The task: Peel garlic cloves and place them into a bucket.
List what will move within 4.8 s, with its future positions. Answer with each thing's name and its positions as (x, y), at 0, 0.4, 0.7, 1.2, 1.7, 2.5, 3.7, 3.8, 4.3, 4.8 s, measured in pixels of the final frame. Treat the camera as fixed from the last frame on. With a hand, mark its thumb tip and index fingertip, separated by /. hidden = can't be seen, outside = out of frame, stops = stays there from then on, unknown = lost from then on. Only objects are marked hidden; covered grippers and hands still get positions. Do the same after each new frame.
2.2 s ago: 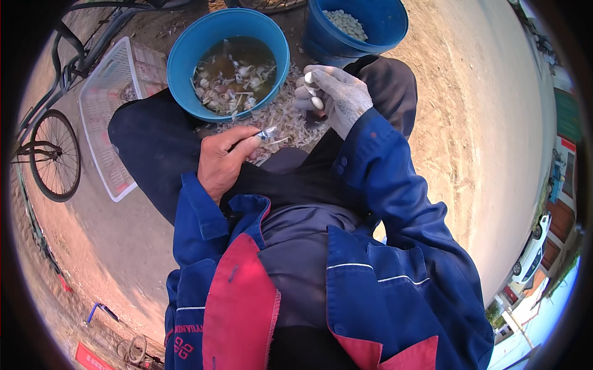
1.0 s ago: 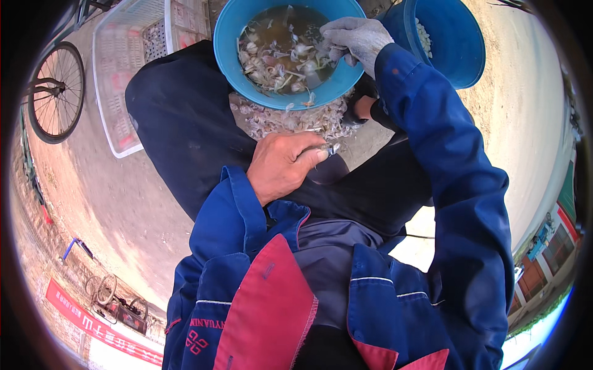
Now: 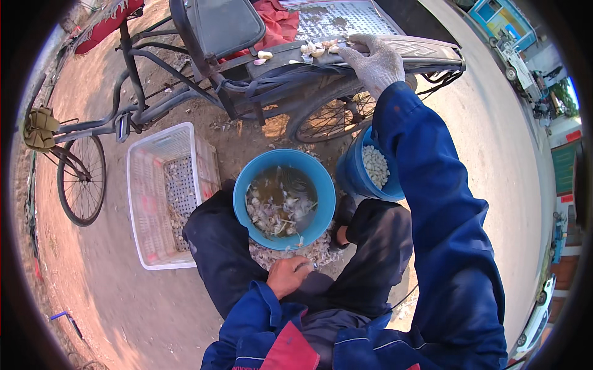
handful of garlic cloves: (320, 48) (320, 48) (320, 48) (320, 48) (283, 52) hidden hidden hidden (322, 36) (348, 35)
right hand: (335, 51)/(348, 40) (316, 38)/(327, 32) (295, 48)/(309, 34) (280, 60)/(288, 44) (276, 57)/(279, 41) (287, 46)/(294, 42) (293, 45)/(298, 41) (294, 46)/(297, 42) (321, 45)/(322, 51) (362, 47)/(358, 51)

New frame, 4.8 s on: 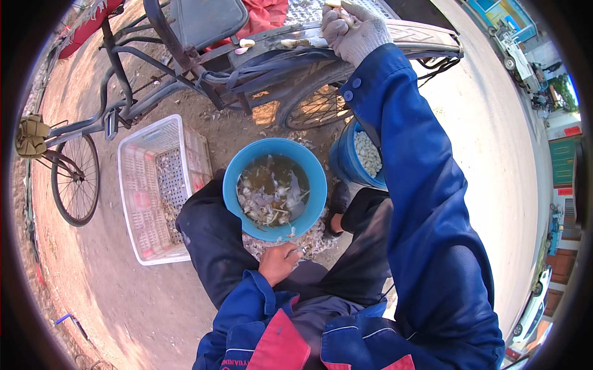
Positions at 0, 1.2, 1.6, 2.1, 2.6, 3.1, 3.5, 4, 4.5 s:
small metal peeling knife: hidden hidden (291, 251) (322, 290) (320, 292) stops
handful of garlic cloves: (343, 18) (308, 47) (365, 198) (358, 292) (345, 293) (338, 293) stops
single garlic clove: hidden hidden (332, 173) (340, 280) (328, 281) (323, 280) (324, 284) stops
left hand: (298, 253)/(296, 250) (297, 255)/(295, 250) (292, 259)/(291, 249) (322, 295)/(321, 286) (319, 298)/(318, 289) (315, 294)/(315, 286) stops
right hand: (358, 31)/(354, 36) (281, 34)/(289, 36) (343, 173)/(331, 172) (350, 279)/(340, 279) (340, 280)/(328, 281) (334, 276)/(322, 277) (334, 283)/(323, 284) stops

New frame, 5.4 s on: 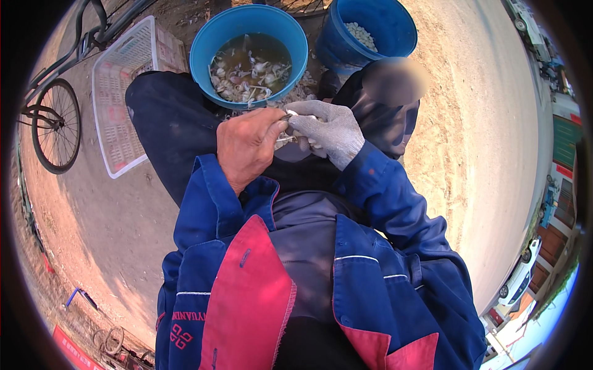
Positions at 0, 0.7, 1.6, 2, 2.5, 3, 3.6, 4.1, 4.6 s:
small metal peeling knife: (284, 117) (269, 112) (274, 117) (276, 118) (278, 119) (285, 123) (263, 105) (260, 103) (252, 100)
handful of garlic cloves: (314, 142) (312, 137) (304, 142) (308, 142) (310, 143) (310, 144) (330, 121) (396, 37) (382, 29)
left hand: (283, 122)/(283, 115) (266, 119)/(265, 111) (267, 122)/(269, 117) (268, 124)/(271, 118) (275, 123)/(276, 119) (281, 127)/(282, 122) (254, 112)/(256, 107) (254, 107)/(256, 104) (248, 105)/(252, 100)
right hand: (294, 117)/(289, 112) (297, 114)/(288, 106) (290, 119)/(279, 111) (292, 121)/(287, 116) (294, 121)/(287, 114) (295, 120)/(287, 117) (326, 95)/(310, 92) (392, 11)/(385, 11) (376, 13)/(367, 13)

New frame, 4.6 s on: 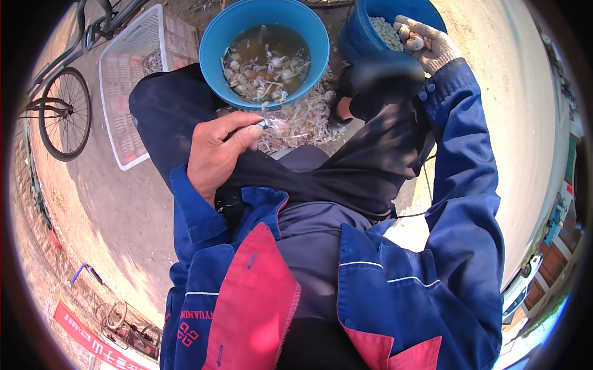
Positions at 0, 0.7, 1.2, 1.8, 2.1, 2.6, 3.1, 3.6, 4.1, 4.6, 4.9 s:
small metal peeling knife: (264, 124) (281, 117) (279, 133) (284, 141) (283, 141) (291, 143) (292, 138) (290, 135) (295, 142) (299, 148) (297, 148)
handful of garlic cloves: (414, 40) (334, 127) (324, 149) (323, 161) (325, 165) (334, 167) (334, 165) (334, 164) (343, 166) (338, 165) (335, 166)
single garlic clove: hidden (307, 105) (296, 128) (296, 137) (295, 139) (301, 140) (304, 135) (301, 136) (311, 139) stops
left hand: (259, 130)/(264, 122) (279, 128)/(278, 114) (277, 144)/(276, 128) (275, 150)/(278, 140) (279, 150)/(284, 142) (284, 151)/(291, 143) (287, 144)/(289, 134) (285, 144)/(286, 136) (291, 152)/(288, 137) (298, 158)/(296, 145) (294, 156)/(294, 145)
right hand: (410, 22)/(399, 18) (314, 107)/(302, 87) (303, 131)/(293, 106) (301, 142)/(292, 117) (300, 142)/(294, 126) (313, 142)/(298, 132) (319, 134)/(299, 130) (307, 141)/(302, 134) (319, 140)/(314, 145) stops

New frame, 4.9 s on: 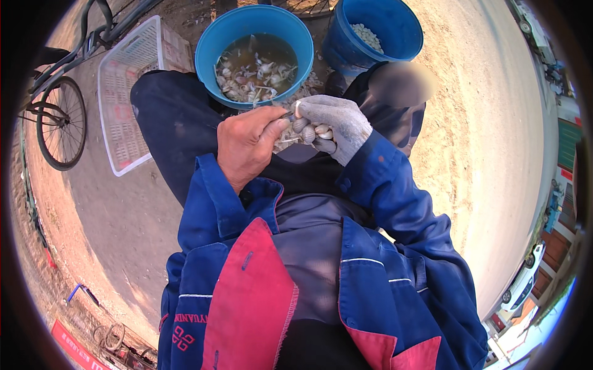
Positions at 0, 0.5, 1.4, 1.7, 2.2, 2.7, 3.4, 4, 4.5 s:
small metal peeling knife: (287, 115) (290, 117) (287, 109) (285, 108) (267, 105) (279, 116) (277, 125) (283, 120) (281, 116)
handful of garlic cloves: (323, 130) (325, 133) (315, 131) (312, 135) (315, 134) (315, 140) hidden hidden hidden
single garlic clove: (297, 109) (300, 113) (295, 108) (293, 105) (293, 108) (291, 113) (286, 123) (292, 122) (292, 116)
left hand: (285, 122)/(284, 112) (284, 123)/(286, 114) (284, 116)/(283, 112) (284, 114)/(282, 111) (266, 109)/(262, 103) (277, 123)/(277, 112) (274, 128)/(275, 120) (280, 124)/(280, 118) (279, 121)/(279, 118)
right hand: (305, 105)/(300, 113) (308, 108)/(301, 115) (302, 106)/(293, 109) (295, 108)/(288, 105) (299, 109)/(291, 108) (296, 117)/(288, 110) (295, 126)/(286, 120) (297, 123)/(288, 117) (292, 120)/(287, 109)

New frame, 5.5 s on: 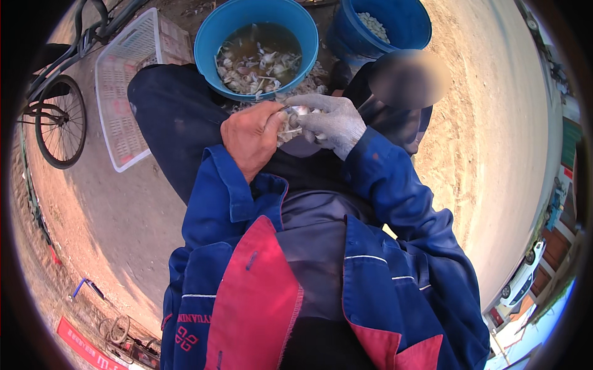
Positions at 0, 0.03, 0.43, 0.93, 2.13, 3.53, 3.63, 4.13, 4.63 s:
small metal peeling knife: (284, 109) (285, 109) (274, 99) (278, 95) (281, 98) (298, 135) (300, 135) (303, 137) (302, 132)
handful of garlic cloves: (320, 135) (320, 135) (325, 138) (379, 67) (370, 10) (328, 152) (327, 156) (330, 150) (330, 149)
single garlic clove: (302, 111) (302, 111) (307, 115) (366, 43) hidden hidden hidden hidden hidden
left hand: (282, 114)/(281, 107) (281, 115)/(281, 107) (269, 105)/(267, 98) (273, 103)/(273, 98) (285, 102)/(281, 98) (297, 143)/(294, 127) (299, 146)/(297, 129) (302, 150)/(298, 135) (299, 143)/(295, 132)
right hand: (300, 117)/(290, 103) (300, 117)/(290, 103) (307, 121)/(294, 109) (366, 42)/(358, 39) outside (313, 114)/(307, 128) (312, 118)/(307, 132) (314, 115)/(310, 131) (315, 112)/(310, 126)

